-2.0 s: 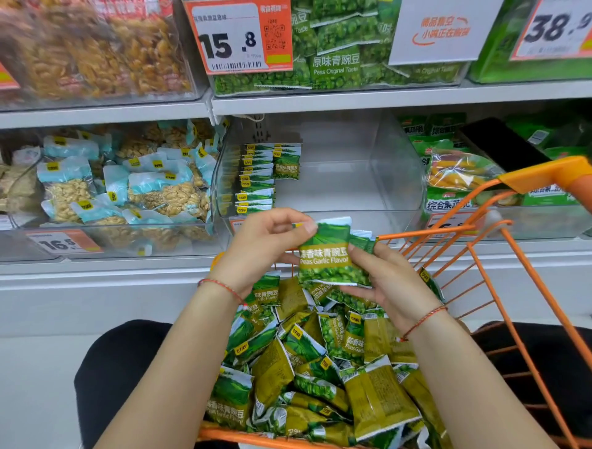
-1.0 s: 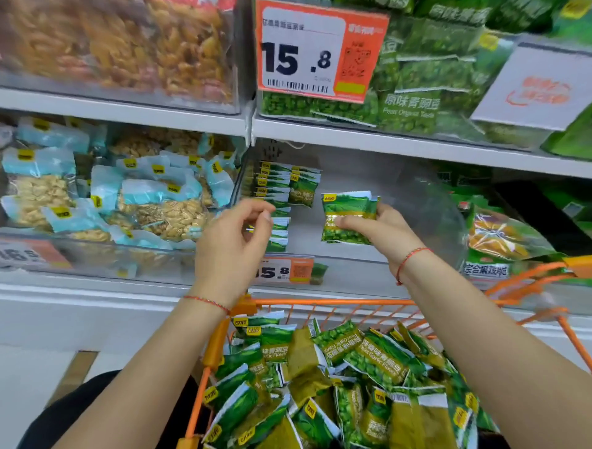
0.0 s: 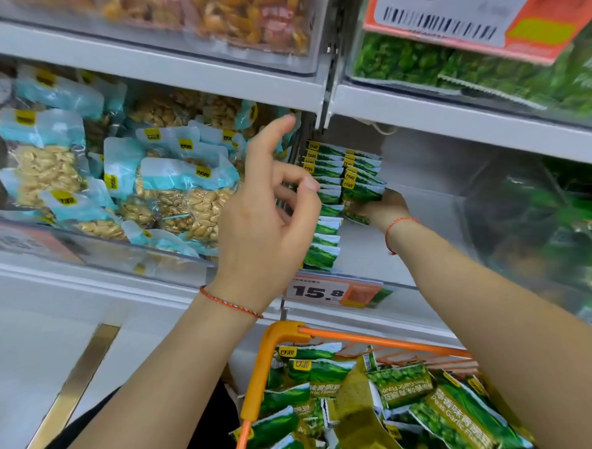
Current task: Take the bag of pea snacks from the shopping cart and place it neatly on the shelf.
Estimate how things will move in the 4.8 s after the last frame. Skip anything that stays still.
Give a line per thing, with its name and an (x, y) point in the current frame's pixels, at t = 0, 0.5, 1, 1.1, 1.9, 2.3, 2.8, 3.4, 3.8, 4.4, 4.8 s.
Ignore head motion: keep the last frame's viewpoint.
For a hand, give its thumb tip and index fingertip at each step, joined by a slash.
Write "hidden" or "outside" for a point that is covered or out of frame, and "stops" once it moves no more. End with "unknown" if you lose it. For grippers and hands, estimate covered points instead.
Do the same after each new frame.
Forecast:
pair of green pea snack packets: hidden hidden hidden hidden hidden hidden (345, 413) (330, 401) (324, 397) (325, 445) outside
left hand: (305, 176)/(289, 120) (308, 180)/(301, 129) (311, 184)/(310, 137) (312, 185)/(312, 138) (307, 186)/(308, 145) (307, 186)/(310, 146) (360, 279)/(347, 296) (251, 349)/(264, 359) (296, 410)/(292, 375) (303, 396)/(303, 383) (331, 390)/(328, 383)
right hand: (348, 200)/(358, 193) (348, 202)/(358, 195) (350, 200)/(354, 191) (352, 203)/(354, 192) (374, 209)/(380, 192) (375, 205)/(386, 189) (438, 191)/(423, 195) (323, 394)/(334, 338) (314, 384)/(331, 341) (315, 405)/(326, 386) (347, 388)/(353, 401)

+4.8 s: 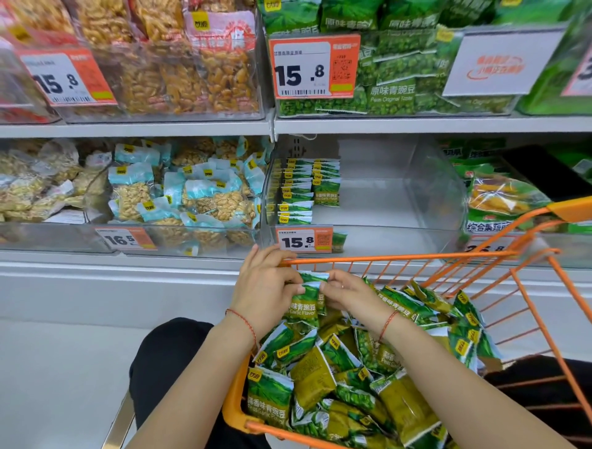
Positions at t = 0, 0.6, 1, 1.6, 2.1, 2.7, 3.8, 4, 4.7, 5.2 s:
pair of green pea snack packets: (310, 294) (336, 283) (351, 249) (351, 254) (354, 198) (333, 204) (330, 204) stops
green garlic pea snack packet: hidden (292, 293) (295, 260) (338, 262) (351, 202) (333, 207) (328, 208) stops
green garlic pea snack packet: hidden hidden hidden hidden hidden hidden hidden hidden (451, 301) (462, 281)
left hand: (305, 283)/(304, 282) (294, 287)/(293, 273) (284, 243)/(285, 247) (338, 229)/(337, 231) (267, 192)/(273, 197) (257, 173)/(258, 162) (255, 182)/(259, 169) (255, 190)/(264, 182) (376, 313)/(402, 285) (433, 299)/(431, 262)
right hand: (316, 283)/(320, 289) (329, 292)/(327, 273) (347, 257)/(345, 242) (344, 257)/(338, 245) (344, 201)/(347, 194) (325, 212)/(331, 204) (338, 210)/(345, 208) (341, 200)/(348, 198) (436, 277)/(434, 275) (462, 260)/(459, 272)

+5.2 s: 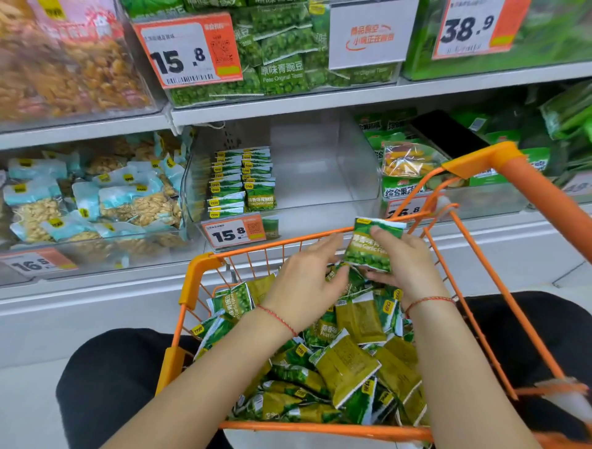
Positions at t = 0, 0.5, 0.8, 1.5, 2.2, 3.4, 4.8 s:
green garlic pea snack packet: (373, 244) (376, 235) (344, 245) (372, 229) (376, 230) (313, 254) (274, 178)
green garlic pea snack packet: (340, 276) (302, 253) (283, 237) (365, 234) (369, 235) (302, 255) (268, 181)
green garlic pea snack packet: hidden hidden hidden (315, 276) (286, 277) (287, 258) (254, 185)
left hand: (350, 265)/(348, 232) (297, 262)/(301, 244) (261, 254)/(269, 232) (341, 266)/(326, 267) (295, 269)/(309, 241) (295, 246)/(298, 255) (177, 161)/(192, 157)
right hand: (370, 225)/(369, 237) (386, 213)/(380, 217) (351, 224)/(344, 230) (365, 224)/(362, 223) (366, 225)/(371, 226) (310, 255)/(304, 242) (261, 189)/(270, 174)

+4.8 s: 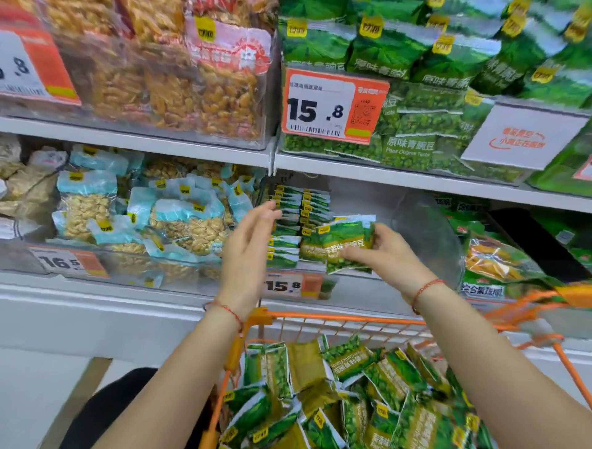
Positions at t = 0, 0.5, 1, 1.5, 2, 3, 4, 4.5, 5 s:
green garlic pea snack packet: (353, 243) (321, 251) (320, 247) (317, 242) (314, 241) (315, 240) hidden hidden hidden
green garlic pea snack packet: (345, 244) (321, 256) (320, 253) (316, 250) (313, 250) (314, 248) hidden hidden hidden
green garlic pea snack packet: (329, 243) (319, 261) (318, 259) (314, 261) (311, 261) (311, 257) (317, 261) stops
green garlic pea snack packet: hidden hidden hidden hidden hidden hidden (325, 389) (326, 374) (341, 359)
green garlic pea snack packet: hidden hidden hidden hidden hidden hidden (395, 384) (397, 382) (399, 357)
left hand: (269, 207)/(284, 206) (231, 206)/(255, 208) (245, 208)/(262, 209) (240, 205)/(257, 207) (251, 211)/(267, 213) (255, 213)/(270, 216) (351, 358)/(341, 359) (330, 372)/(310, 390) (343, 338)/(335, 343)
right hand: (338, 251)/(347, 236) (322, 274)/(319, 252) (319, 275)/(327, 266) (308, 263)/(330, 266) (314, 268)/(320, 260) (312, 269)/(335, 264) (400, 388)/(399, 373) (383, 375)/(389, 383) (419, 338)/(412, 345)

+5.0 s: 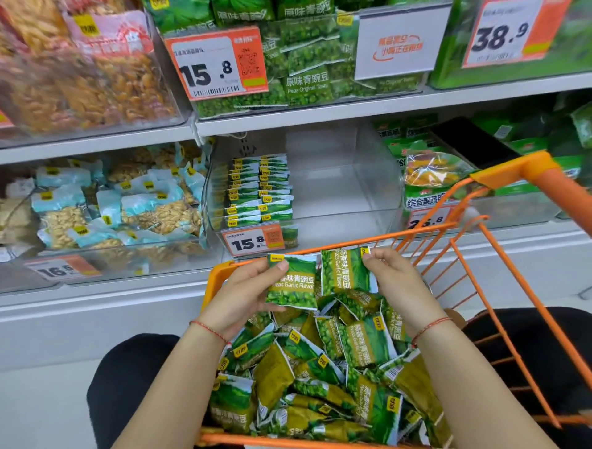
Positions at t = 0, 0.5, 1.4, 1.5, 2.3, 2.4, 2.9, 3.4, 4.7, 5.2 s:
green garlic pea snack packet: (292, 281) (316, 292) (292, 194) (284, 203) (306, 208) (304, 208) (284, 220) (279, 219) (274, 218) (274, 218)
green garlic pea snack packet: (347, 270) (334, 285) hidden hidden hidden hidden hidden hidden hidden hidden
left hand: (291, 265)/(290, 273) (313, 280)/(317, 266) (196, 184)/(207, 178) (194, 183)/(206, 180) (278, 225)/(258, 215) (279, 219)/(265, 212) (265, 207)/(267, 206) (269, 186)/(271, 187) (241, 182)/(246, 184) (222, 194)/(227, 182)
right hand: (361, 250)/(356, 258) (333, 278)/(323, 276) (287, 198)/(293, 179) (280, 206)/(283, 191) (304, 218)/(300, 205) (302, 217)/(297, 202) (283, 223)/(282, 213) (285, 224)/(283, 216) (278, 192)/(287, 201) (290, 165)/(273, 195)

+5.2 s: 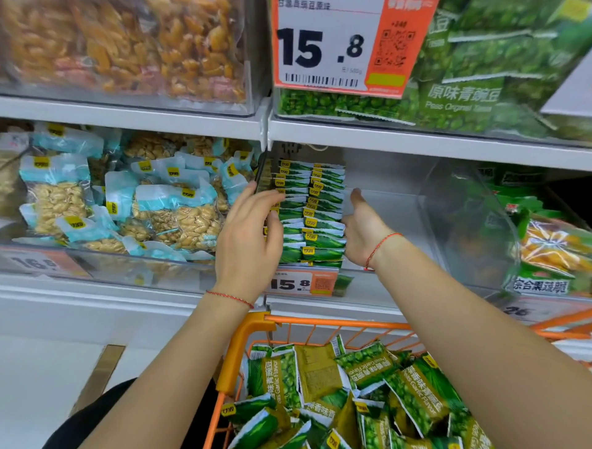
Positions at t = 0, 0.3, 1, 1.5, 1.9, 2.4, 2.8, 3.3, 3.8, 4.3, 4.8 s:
green garlic pea snack packet: hidden hidden hidden hidden outside (419, 369) (405, 358) (424, 380) hidden hidden hidden
green garlic pea snack packet: hidden hidden hidden hidden hidden outside (335, 379) (401, 381) (435, 348) (439, 350) (432, 345)
green garlic pea snack packet: hidden hidden hidden hidden hidden hidden outside outside outside outside (435, 380)
left hand: (270, 214)/(278, 199) (275, 212)/(285, 199) (276, 216)/(289, 213) (325, 390)/(315, 374) (302, 422)/(291, 421) (356, 442)/outside (325, 341)/(301, 368) (394, 332)/(373, 345) outside (377, 391)/(357, 416) (408, 332)/(376, 295)
right hand: (354, 187)/(320, 216) (376, 175)/(353, 198) (358, 180)/(344, 182) (409, 385)/(407, 381) outside/(316, 385) (419, 346)/(416, 343) (401, 374)/(421, 327) (414, 361)/(389, 328) (446, 349)/(422, 317) (442, 348)/(434, 307) (440, 335)/(419, 325)

